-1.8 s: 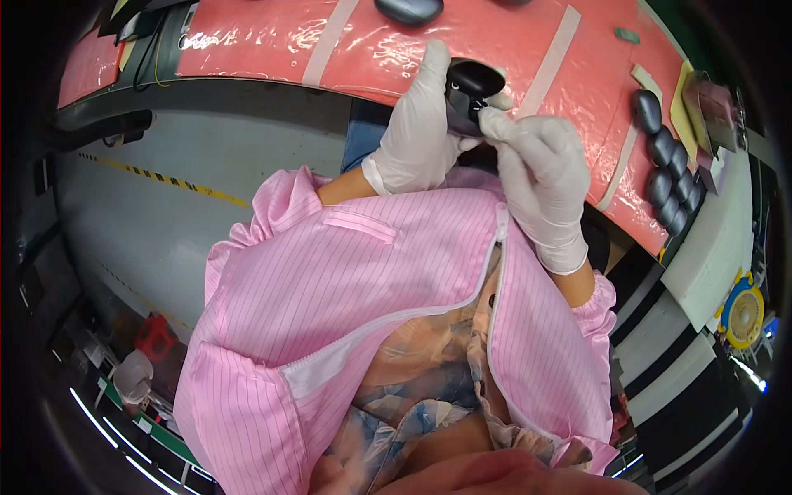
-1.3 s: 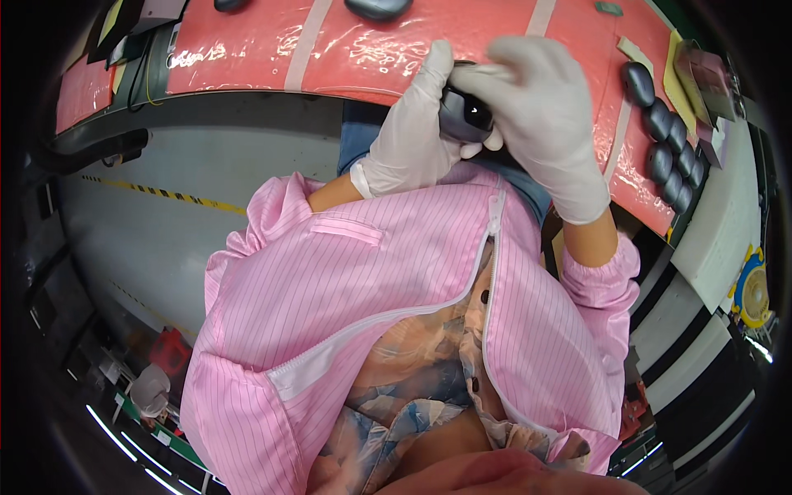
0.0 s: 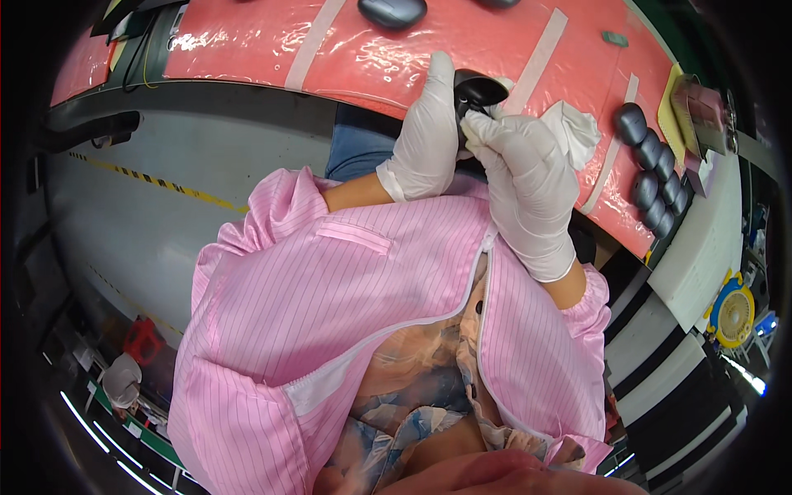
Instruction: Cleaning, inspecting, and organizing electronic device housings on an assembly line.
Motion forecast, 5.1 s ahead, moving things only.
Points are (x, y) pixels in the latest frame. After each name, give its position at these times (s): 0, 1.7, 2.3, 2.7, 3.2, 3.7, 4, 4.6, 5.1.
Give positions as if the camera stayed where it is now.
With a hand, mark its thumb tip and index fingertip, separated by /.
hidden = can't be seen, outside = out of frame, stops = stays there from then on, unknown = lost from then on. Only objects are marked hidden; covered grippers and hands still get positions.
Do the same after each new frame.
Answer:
dark gray earbud charging case: (475, 97) (183, 108) (315, 104) (335, 113) (350, 116) (398, 90) (425, 94) (446, 105) (449, 110)
white wiping cloth: (573, 131) (568, 136) (472, 117) (491, 118) (478, 125) (522, 94) (435, 77) (551, 85) (550, 87)
flat beige cleaning stick: (473, 121) (624, 72) stops
left hand: (431, 54)/(495, 94) (164, 115)/(183, 92) (225, 80)/(371, 35) (261, 97)/(414, 55) (278, 106)/(422, 60) (334, 35)/(444, 50) (380, 39)/(459, 76) (430, 78)/(488, 94) (436, 76)/(491, 96)
right hand: (473, 142)/(471, 119) (567, 145)/(563, 117) (481, 134)/(478, 109) (491, 135)/(490, 113) (484, 136)/(475, 123) (532, 105)/(528, 86) (463, 85)/(438, 67) (458, 156)/(476, 66) (499, 141)/(525, 76)

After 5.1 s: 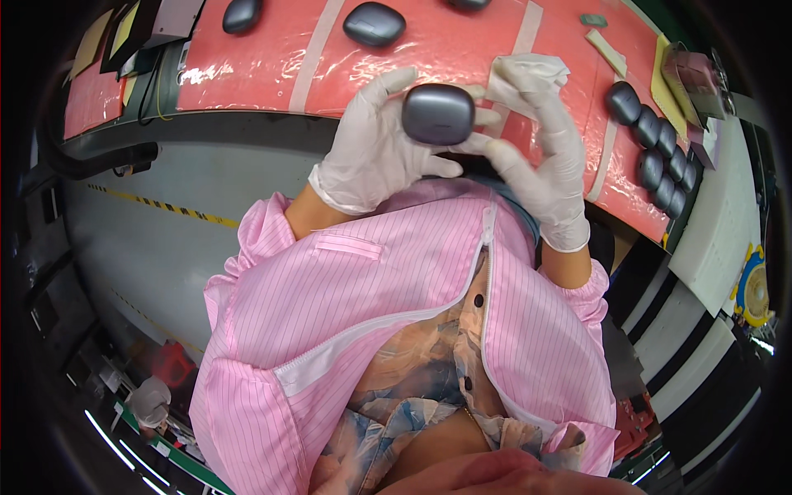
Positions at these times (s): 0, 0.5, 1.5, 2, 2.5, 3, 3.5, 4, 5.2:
dark gray earbud charging case: (438, 114) (442, 106) (614, 159) (630, 158) stops
dark gray earbud charging case: outside outside outside outside (551, 82) (513, 138) (321, 163) (200, 135) (430, 91)
white wiping cloth: (530, 78) (465, 98) (536, 77) (536, 77) (536, 77) (536, 77) (512, 67) (515, 86) (479, 95)
left hand: (421, 84)/(478, 96) (456, 143)/(444, 37) (504, 124)/(514, 96) outside (545, 108)/(541, 61) (502, 170)/(500, 125) (290, 138)/(355, 143) (181, 127)/(193, 125) (389, 27)/(470, 58)
right hand: (491, 138)/(504, 72) (486, 131)/(461, 110) (611, 160)/(628, 140) (627, 169)/(632, 150) (599, 80)/(568, 48) (556, 114)/(538, 85) (507, 81)/(509, 59) (528, 95)/(521, 79) (511, 107)/(482, 86)

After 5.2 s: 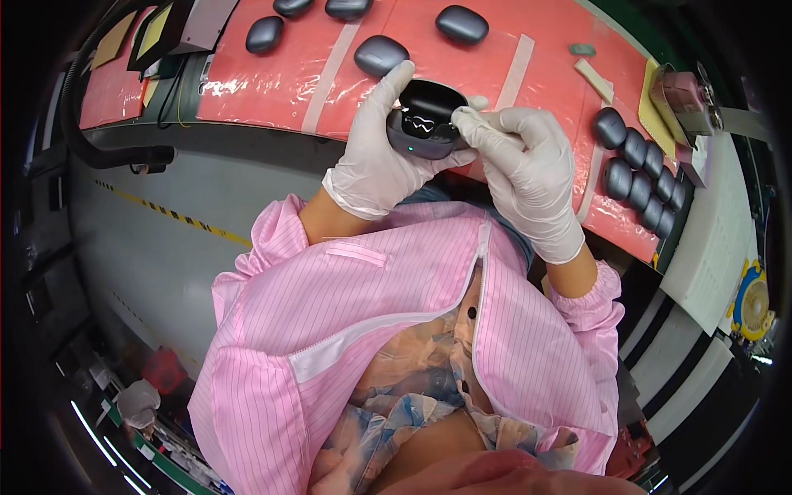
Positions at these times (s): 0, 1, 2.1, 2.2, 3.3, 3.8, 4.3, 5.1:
dark gray earbud charging case: (427, 119) (432, 136) (443, 127) (440, 131) (442, 130) (435, 127) (442, 134) (447, 131)
white wiping cloth: (470, 123) (502, 128) (429, 162) (432, 169) (456, 166) (516, 130) (448, 120) (510, 129)
left hand: (393, 61)/(462, 89) (397, 78)/(476, 105) (409, 113)/(460, 103) (408, 112)/(463, 106) (408, 104)/(450, 70) (385, 87)/(458, 98) (411, 86)/(463, 104) (408, 82)/(462, 104)
right hand: (499, 133)/(472, 115) (487, 153)/(475, 128) (445, 171)/(435, 153) (442, 172)/(432, 156) (460, 169)/(454, 151) (512, 149)/(498, 128) (470, 139)/(449, 120) (514, 146)/(502, 127)

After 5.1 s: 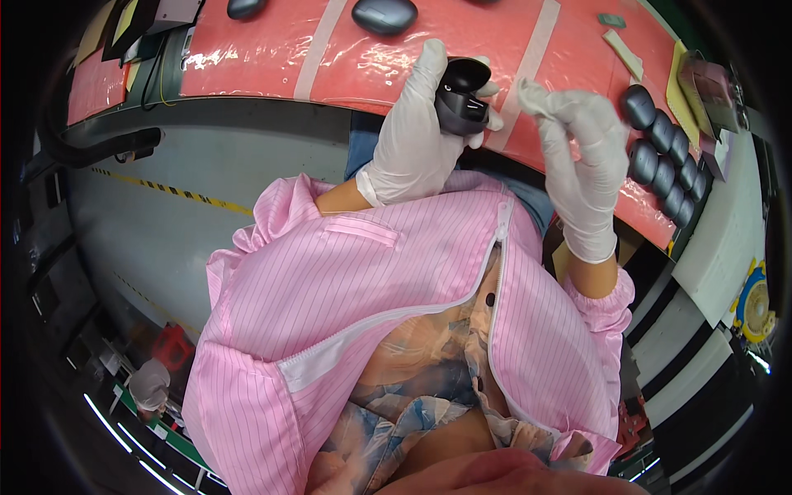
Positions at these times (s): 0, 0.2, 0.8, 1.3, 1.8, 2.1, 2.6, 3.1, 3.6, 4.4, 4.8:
dark gray earbud charging case: (463, 97) (468, 115) (467, 104) (480, 110) (487, 113) (501, 130) (604, 141) (610, 141) (605, 153) (621, 140) (621, 140)
dark gray earbud charging case: hidden hidden hidden hidden hidden hidden hidden hidden hidden (607, 73) (579, 112)
white wiping cloth: (535, 99) (476, 87) (533, 74) (554, 82) stops
left hand: (417, 40)/(480, 67) (441, 42)/(498, 88) (453, 65)/(508, 94) (446, 68)/(500, 102) (490, 155)/(495, 46) (513, 186)/(514, 55) (496, 126)/(511, 44) unknown
right hand: (540, 118)/(529, 97) (503, 105)/(483, 84) (515, 135)/(536, 71) (486, 148)/(508, 75) (531, 141)/(599, 92) (503, 150)/(511, 118) (607, 154)/(627, 124) (602, 154)/(625, 123) (594, 162)/(607, 138) (568, 121)/(584, 52) (592, 107)/(571, 69)

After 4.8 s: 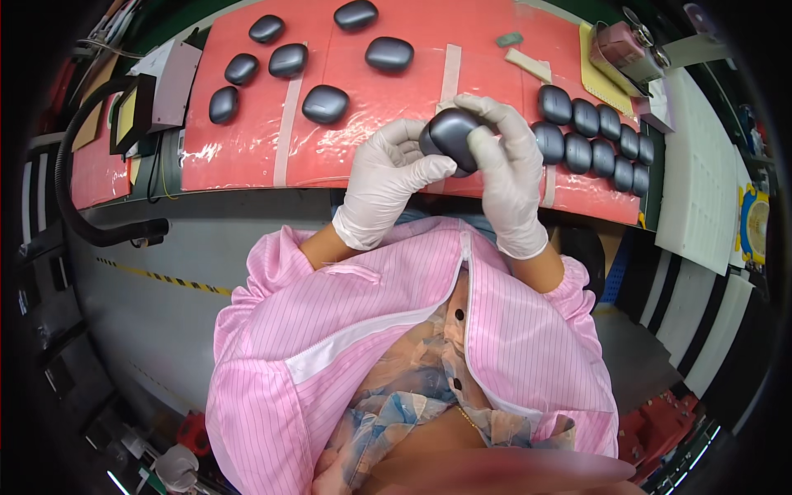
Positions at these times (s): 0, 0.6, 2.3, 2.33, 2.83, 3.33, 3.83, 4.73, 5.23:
dark gray earbud charging case: (454, 141) (263, 226) (315, 194) (317, 197) (347, 182) (366, 169) (370, 182) stops
white wiping cloth: (448, 108) (448, 120) (357, 177) (358, 181) (383, 171) (465, 133) stops
flat beige cleaning stick: (528, 66) (528, 66) (528, 66) (528, 66) (528, 66) (528, 66) (500, 53) (393, 193) (410, 189)
left hand: (449, 170)/(439, 137) (245, 224)/(309, 215) (296, 149)/(354, 148) (296, 148)/(358, 147) (326, 135)/(383, 144) (342, 125)/(420, 144) (355, 136)/(417, 149) (362, 140)/(403, 167) (360, 136)/(401, 165)
right hand: (484, 130)/(464, 106) (455, 128)/(449, 110) (386, 176)/(360, 171) (384, 181)/(360, 174) (406, 185)/(385, 177) (505, 136)/(493, 113) (502, 64)/(507, 57) (416, 180)/(406, 174) (413, 189)/(401, 179)

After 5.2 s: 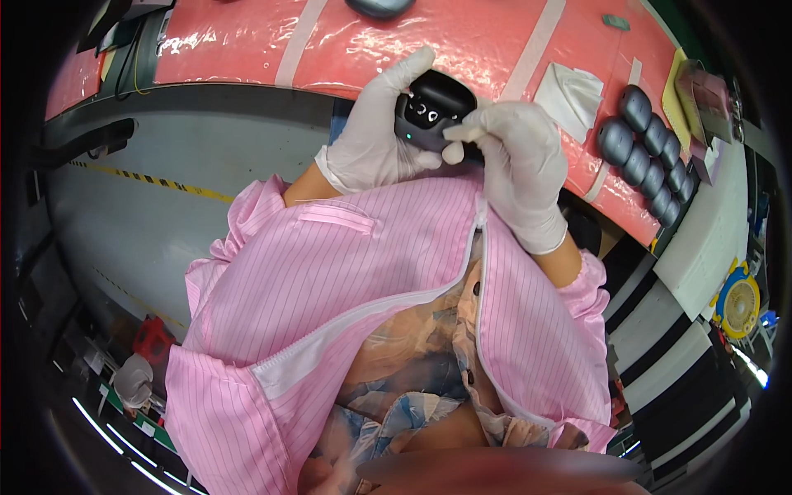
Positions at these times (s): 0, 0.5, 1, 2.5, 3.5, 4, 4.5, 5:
dark gray earbud charging case: (434, 111) (431, 109) (164, 114) (435, 96) (400, 84) (402, 82) (412, 87) (427, 101)
white wiping cloth: (569, 99) (569, 99) (527, 90) (547, 138) (423, 174) (392, 177) (480, 131) (498, 125)
flat beige cleaning stick: (462, 132) (608, 46) (620, 39) stops
left hand: (415, 46)/(460, 99) (411, 50)/(471, 110) (151, 116)/(160, 102) (398, 23)/(500, 73) (323, 30)/(450, 33) (350, 40)/(442, 33) (357, 44)/(454, 36) (383, 48)/(468, 49)
right hand: (465, 132)/(461, 120) (597, 53)/(602, 39) (559, 103)/(552, 80) (540, 127)/(520, 104) (447, 178)/(432, 162) (430, 161)/(407, 127) (448, 154)/(441, 135) (497, 132)/(512, 103)

